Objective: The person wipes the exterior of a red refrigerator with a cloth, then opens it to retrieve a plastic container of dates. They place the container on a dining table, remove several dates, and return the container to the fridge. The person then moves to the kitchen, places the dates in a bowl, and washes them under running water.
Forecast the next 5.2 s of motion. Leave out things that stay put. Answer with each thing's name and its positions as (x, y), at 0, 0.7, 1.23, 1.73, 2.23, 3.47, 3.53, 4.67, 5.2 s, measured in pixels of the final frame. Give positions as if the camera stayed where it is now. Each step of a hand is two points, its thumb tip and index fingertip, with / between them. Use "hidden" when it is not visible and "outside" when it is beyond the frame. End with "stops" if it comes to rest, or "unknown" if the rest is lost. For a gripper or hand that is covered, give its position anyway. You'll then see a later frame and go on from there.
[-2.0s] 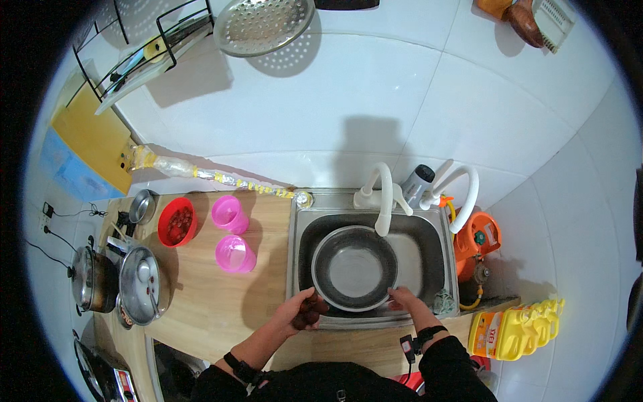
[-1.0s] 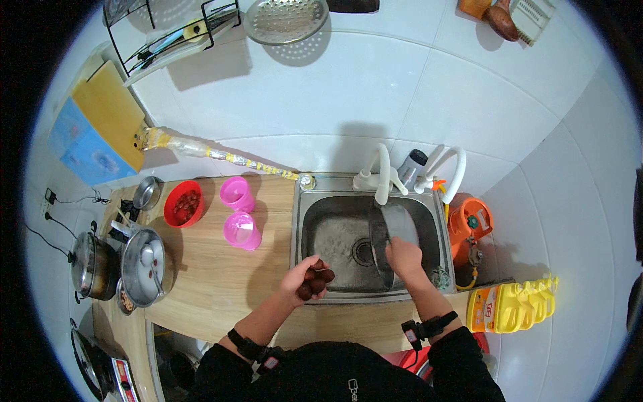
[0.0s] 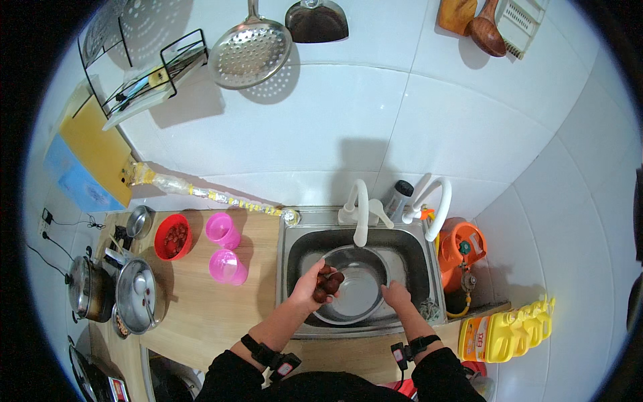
handful of dark red dates: (328, 283) (343, 273) (344, 292) (340, 303) (347, 289) (356, 270) (357, 270) (354, 274) (351, 276)
left hand: (321, 259)/(333, 272) (340, 250)/(349, 262) (346, 269)/(353, 281) (343, 281)/(349, 292) (344, 264)/(352, 276) (355, 251)/(362, 260) (355, 250)/(362, 260) (350, 246)/(363, 262) (348, 248)/(359, 264)
right hand: (382, 284)/(389, 287) (390, 257)/(385, 261) (445, 350)/(435, 352) (482, 400)/outside (441, 285)/(426, 293) (385, 215)/(381, 224) (385, 215)/(381, 224) (356, 249)/(348, 252) (352, 244)/(347, 253)

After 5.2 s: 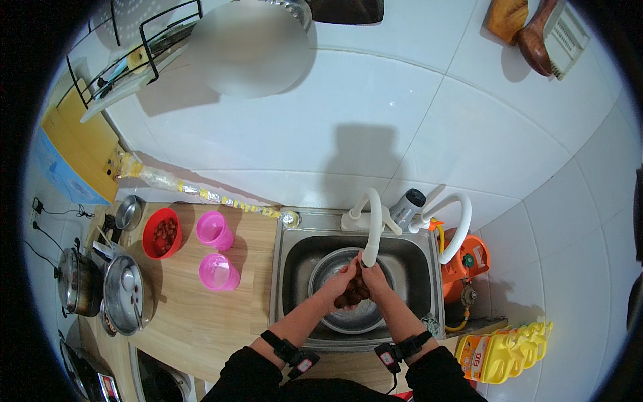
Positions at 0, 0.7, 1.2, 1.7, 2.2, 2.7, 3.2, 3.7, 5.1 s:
handful of dark red dates: (353, 290) (349, 291) (342, 284) (348, 288) (347, 285) (344, 289) (348, 289) (350, 286) (364, 278)
left hand: (352, 260)/(361, 277) (352, 264)/(360, 279) (343, 266)/(347, 274) (350, 270)/(352, 276) (345, 265)/(352, 276) (342, 256)/(355, 276) (350, 261)/(354, 273) (351, 262)/(353, 270) (346, 257)/(354, 268)
right hand: (356, 256)/(350, 264) (355, 260)/(351, 267) (359, 254)/(354, 259) (358, 259)/(353, 270) (354, 255)/(353, 268) (348, 268)/(345, 266) (357, 262)/(355, 264) (353, 261)/(351, 264) (363, 265)/(367, 260)

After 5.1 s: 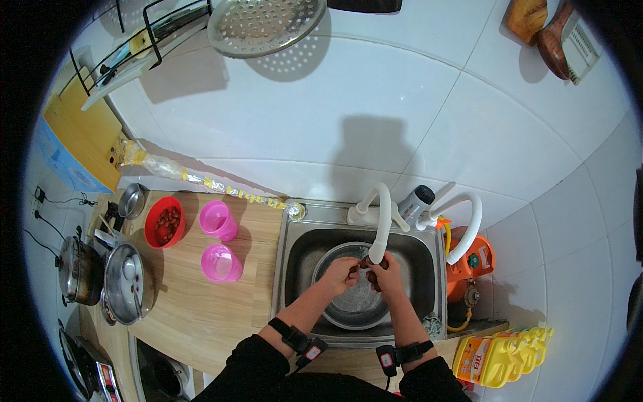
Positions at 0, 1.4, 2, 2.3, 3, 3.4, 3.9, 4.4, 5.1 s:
handful of dark red dates: (369, 273) (360, 271) stops
left hand: (351, 252)/(359, 263) (359, 254)/(364, 250) (348, 253)/(352, 250) (355, 260)/(349, 250) (351, 269)/(347, 253) (352, 265)/(350, 250) (348, 264)/(344, 249) (351, 264)/(345, 252) (365, 273)/(358, 268)
right hand: (369, 261)/(373, 256) (362, 260)/(362, 258) (358, 255)/(354, 262) (358, 258)/(355, 256) (356, 264)/(350, 260) (363, 251)/(355, 254) (360, 252)/(357, 256) (364, 248)/(359, 252) (372, 246)/(362, 250)

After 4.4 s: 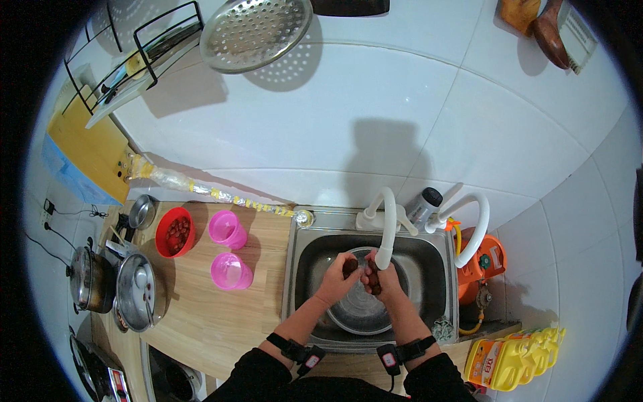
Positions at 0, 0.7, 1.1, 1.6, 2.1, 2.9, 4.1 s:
handful of dark red dates: (367, 275) (369, 277) (365, 272) (361, 282) (350, 272) (369, 274) (391, 276)
left hand: (359, 270)/(354, 258) (373, 279)/(366, 274) (376, 275)/(366, 275) (363, 272)/(361, 276) (351, 256)/(350, 265) (365, 252)/(361, 264) (379, 247)/(385, 260)
right hand: (373, 253)/(368, 258) (381, 251)/(371, 256) (384, 250)/(380, 248) (377, 248)/(372, 252) (354, 269)/(352, 265) (377, 255)/(369, 258) (402, 254)/(400, 257)

